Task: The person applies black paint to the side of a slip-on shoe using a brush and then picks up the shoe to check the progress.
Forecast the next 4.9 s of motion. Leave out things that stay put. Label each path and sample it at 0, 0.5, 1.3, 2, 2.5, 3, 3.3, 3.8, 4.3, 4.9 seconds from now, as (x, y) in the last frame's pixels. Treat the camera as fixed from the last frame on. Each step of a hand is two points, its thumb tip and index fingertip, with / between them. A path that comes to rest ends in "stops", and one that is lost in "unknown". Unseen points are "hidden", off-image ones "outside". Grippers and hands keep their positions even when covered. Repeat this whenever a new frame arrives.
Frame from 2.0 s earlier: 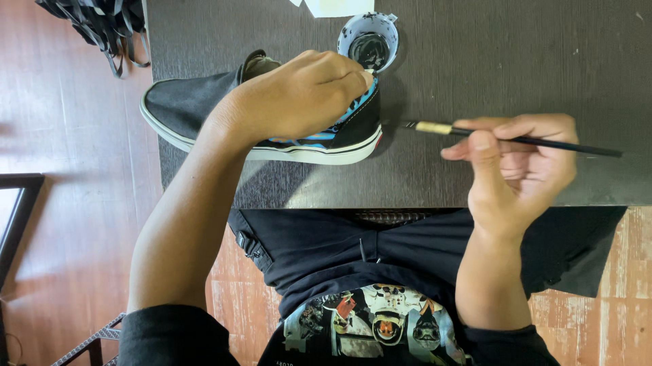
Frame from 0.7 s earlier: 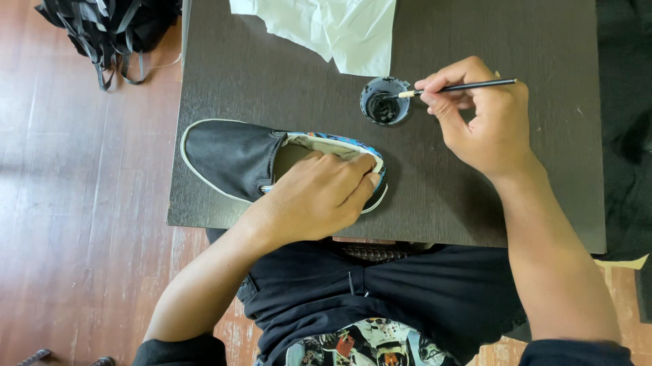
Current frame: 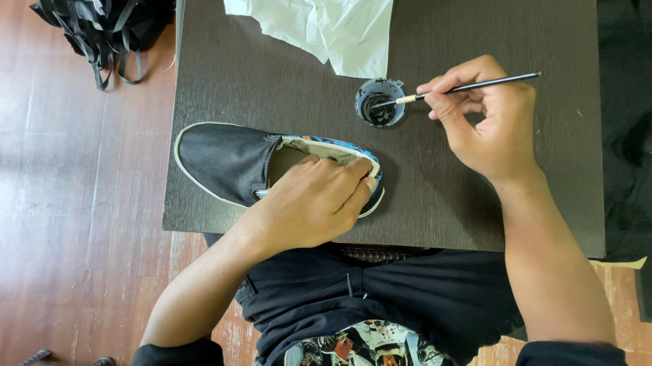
black slip-on shoe with colorful flame pattern: (276, 172) (278, 169) (277, 171) (277, 147) stops
black paintbrush with cream band: (455, 89) (447, 91) (464, 74) (483, 207) (497, 205) (485, 197) (482, 196) (487, 195) (490, 198) (486, 206)
left hand: (369, 183)/(355, 189) (369, 181)/(355, 186) (368, 178)/(355, 185) (359, 130)/(357, 138) (361, 127)/(358, 135) (366, 128)/(362, 133) (367, 129)/(363, 132) (365, 127)/(364, 132) (366, 129)/(367, 132) (362, 134)/(365, 137)
right hand: (428, 91)/(437, 93) (420, 94)/(428, 93) (442, 75)/(457, 72) (480, 212)/(504, 212) (480, 200)/(511, 202) (463, 190)/(495, 193) (462, 189)/(493, 192) (476, 189)/(508, 193) (476, 192)/(507, 197) (471, 194)/(496, 196)

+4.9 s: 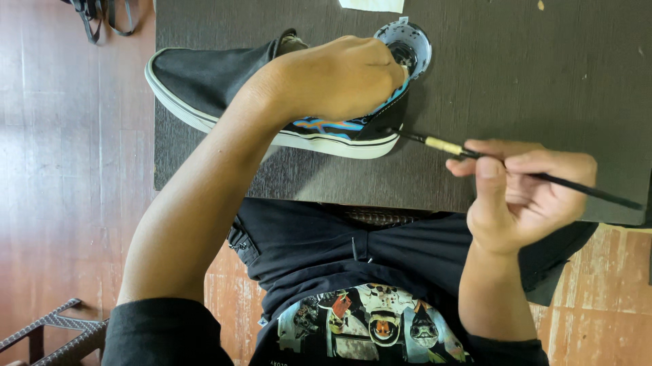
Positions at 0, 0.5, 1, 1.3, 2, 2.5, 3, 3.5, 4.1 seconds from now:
black paintbrush with cream band: (514, 168) (516, 161) (522, 160) (493, 206) (500, 215) (505, 186) (455, 226) (482, 210) (472, 223)
left hand: (369, 84)/(373, 88) (364, 89)/(369, 92) (363, 91)/(365, 95) (360, 91)/(364, 93) (365, 88)/(366, 94) (374, 93)/(384, 86) stops
right hand: (497, 153)/(527, 156) (502, 148)/(530, 153) (507, 147)/(534, 152) (468, 193)/(493, 198) (469, 196)/(495, 201) (485, 180)/(511, 189) (432, 213)/(447, 220) (450, 201)/(472, 207) (447, 203)/(467, 213)

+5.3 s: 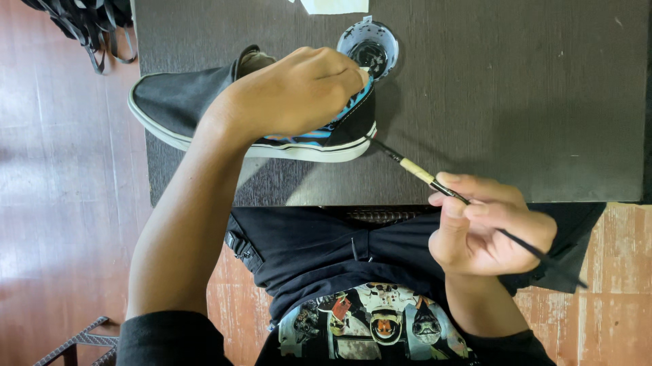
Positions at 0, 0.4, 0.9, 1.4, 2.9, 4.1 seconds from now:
black slip-on shoe with colorful flame pattern: (251, 110) (252, 108) (253, 112) (255, 114) (246, 119) (259, 129)
black paintbrush with cream band: (475, 210) (480, 177) (487, 169) (489, 162) (543, 130) (399, 165)
left hand: (332, 86)/(338, 92) (326, 86)/(335, 90) (335, 90)/(338, 96) (341, 99)/(357, 86) (321, 142)/(317, 127) (196, 166)/(157, 95)
right hand: (443, 200)/(470, 207) (462, 165)/(488, 171) (468, 157)/(492, 164) (470, 161)/(496, 161) (555, 132)/(567, 125) (327, 207)/(384, 147)

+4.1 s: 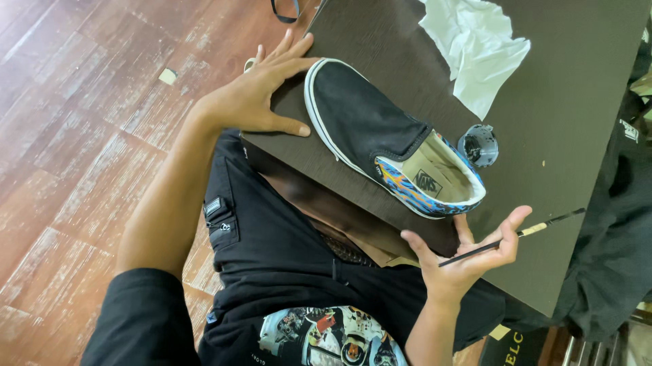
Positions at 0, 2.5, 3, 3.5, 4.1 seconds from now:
black slip-on shoe with colorful flame pattern: (392, 144) (355, 97) (357, 109) (366, 109) (380, 112)
black paintbrush with cream band: (512, 237) hidden hidden (571, 147) (568, 149)
left hand: (309, 132)/(324, 57) (334, 100)/(314, 52) (329, 110)/(299, 67) (334, 114)/(297, 66) (345, 120)/(300, 60)

